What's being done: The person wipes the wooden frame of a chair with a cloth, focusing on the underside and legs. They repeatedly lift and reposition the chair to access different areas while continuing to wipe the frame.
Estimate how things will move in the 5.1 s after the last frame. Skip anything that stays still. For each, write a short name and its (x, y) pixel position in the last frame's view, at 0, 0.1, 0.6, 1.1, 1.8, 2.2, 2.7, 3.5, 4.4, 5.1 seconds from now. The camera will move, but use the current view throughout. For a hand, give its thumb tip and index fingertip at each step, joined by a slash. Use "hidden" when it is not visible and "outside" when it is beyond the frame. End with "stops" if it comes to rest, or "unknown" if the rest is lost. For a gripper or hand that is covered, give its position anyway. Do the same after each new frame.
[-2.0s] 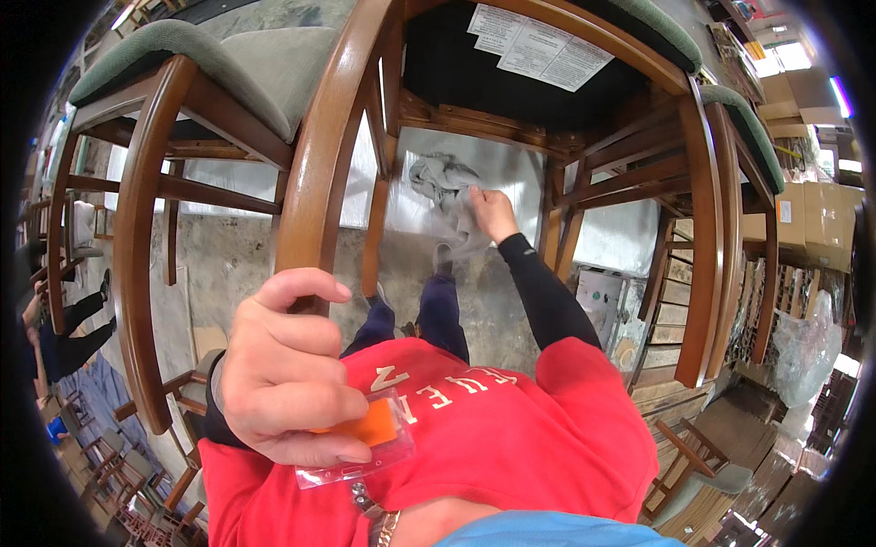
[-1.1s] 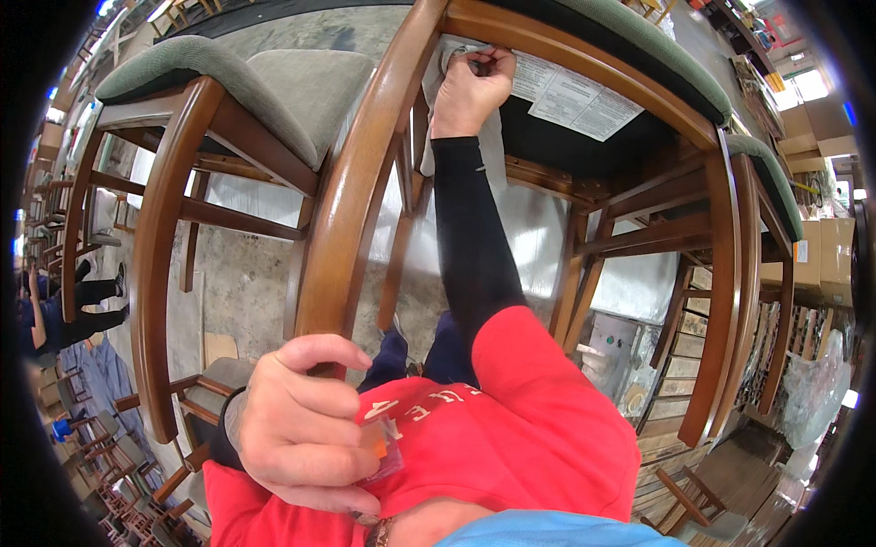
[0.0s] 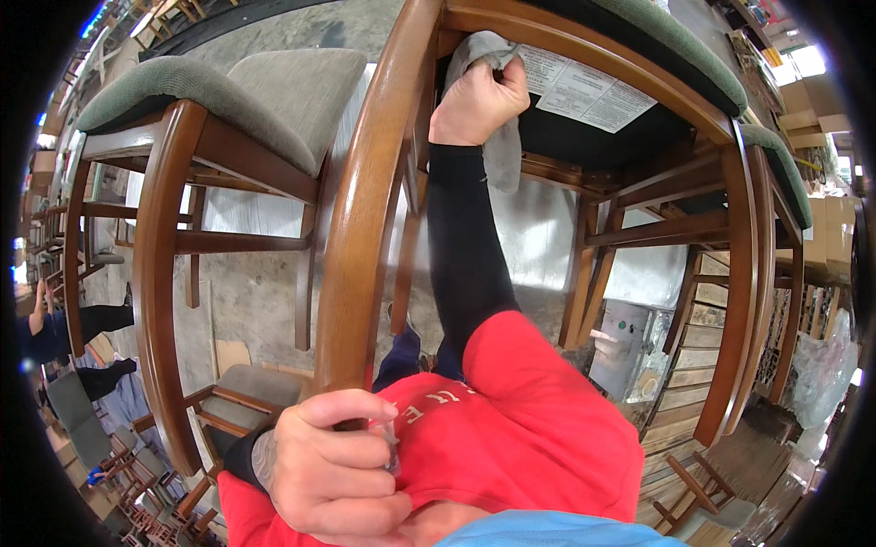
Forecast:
grey wiping cloth: (493, 89) (473, 79) (449, 103) (478, 143) (436, 177) (435, 182) (446, 175) (493, 192) (577, 180) (584, 194)
wooden chair with green upholstery: (547, 144) (546, 147) (552, 147) (544, 151) (528, 143) (531, 147) (539, 145) (532, 148) (559, 148) (564, 158)
left hand: (395, 509)/(395, 501) (398, 510)/(395, 501) (413, 526)/(394, 497) (412, 532)/(389, 500) (414, 526)/(400, 514) (409, 530)/(393, 510) outside/(387, 511) outside/(378, 503) (375, 542)/(369, 503) (351, 540)/(337, 491)
right hand: (479, 54)/(481, 45) (474, 58)/(475, 52) (465, 46)/(477, 43) (432, 114)/(443, 103) (431, 153)/(435, 137) (439, 150)/(441, 132) (435, 152)/(436, 139) (499, 186)/(509, 160) (550, 168)/(563, 167) (547, 187)/(570, 181)

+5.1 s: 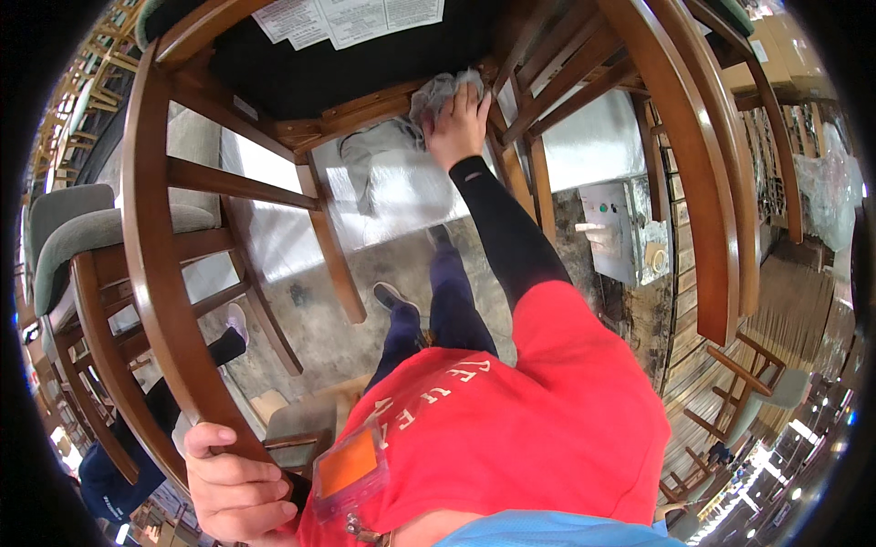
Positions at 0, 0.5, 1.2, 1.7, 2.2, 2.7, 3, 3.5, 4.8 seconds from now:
grey wiping cloth: (438, 98) (446, 98) (450, 97) (342, 183) (398, 171) stops
wooden chair with green upholstery: (376, 79) (370, 72) (367, 70) (352, 60) stops
wooden chair with green upholstery: (705, 62) (705, 62) (705, 62) (705, 62) (705, 62) (705, 62) (754, 125) (797, 206) (716, 106)
left hand: outside/(281, 508) outside/(289, 508) (310, 546)/(285, 505) (280, 498)/(265, 467) (589, 346)/(580, 337) (688, 249)/(727, 246) (708, 254)/(735, 259) (730, 249)/(723, 250) (572, 59)/(563, 64)
right hand: (429, 109)/(453, 91) (448, 105)/(460, 88) (423, 114)/(450, 105) (353, 238)/(350, 223) (613, 295)/(607, 294) (752, 149)/(724, 126) (730, 94)/(675, 86) (761, 212)/(752, 180) (772, 110)/(766, 110)

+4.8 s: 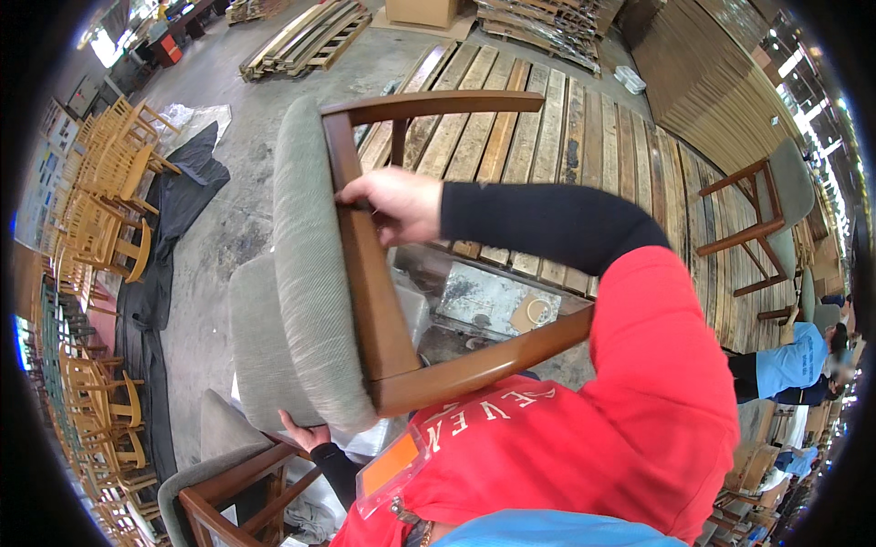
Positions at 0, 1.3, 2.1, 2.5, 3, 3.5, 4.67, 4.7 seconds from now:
grey wiping cloth: (312, 528) (312, 528) (312, 528) (312, 528) (312, 528) (312, 528) (312, 528) (316, 402)
wooden chair with green upholstery: (233, 492) (233, 492) (233, 492) (233, 492) (249, 506) (248, 491) (260, 340) (259, 335)
wooden chair with green upholstery: (335, 273) (570, 69) (578, 121) stops
left hand: (271, 406)/(279, 388) (476, 5)/outside (433, 516)/(456, 510) outside outside outside outside/(334, 542) outside/(335, 543)
right hand: (335, 195)/(336, 207) (586, 81)/(579, 85) (490, 307)/(501, 311) (289, 482)/(301, 483) (248, 536)/(258, 532) (239, 502)/(248, 497) (327, 403)/(301, 397) (326, 408)/(297, 402)

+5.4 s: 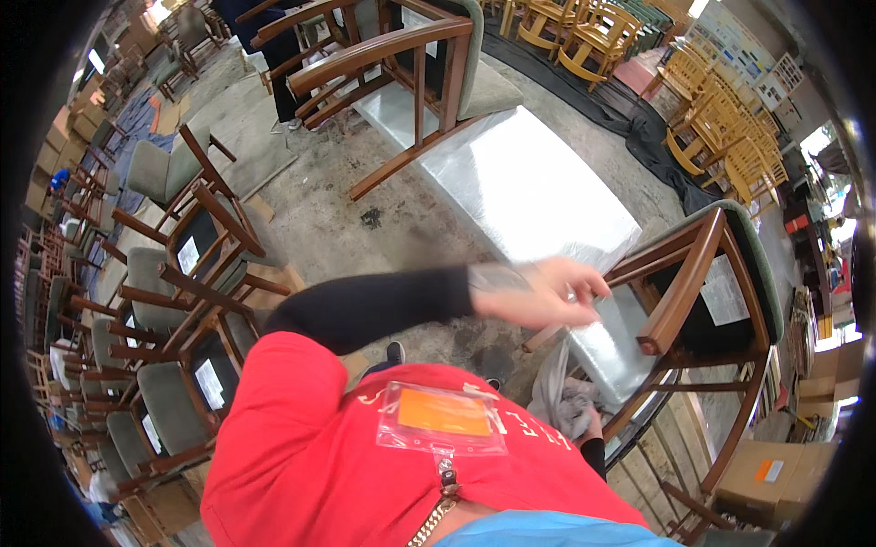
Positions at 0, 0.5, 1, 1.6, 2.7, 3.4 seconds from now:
grey wiping cloth: (561, 397) (526, 283) (460, 111) (447, 103) (630, 228) (573, 162)
wooden chair with green upholstery: (424, 62) (419, 49) (417, 59) (415, 73) (571, 164) (594, 181)
left hand: (591, 309)/(599, 283) (300, 54)/(304, 48) (267, 40)/(264, 30) (290, 25)/(296, 21) (451, 68)/(453, 69) (461, 56)/(476, 74)
right hand: (583, 401)/(574, 398) (549, 261)/(533, 253) (457, 58)/(441, 61) (438, 33)/(435, 41) (689, 207)/(672, 193) (616, 163)/(609, 145)

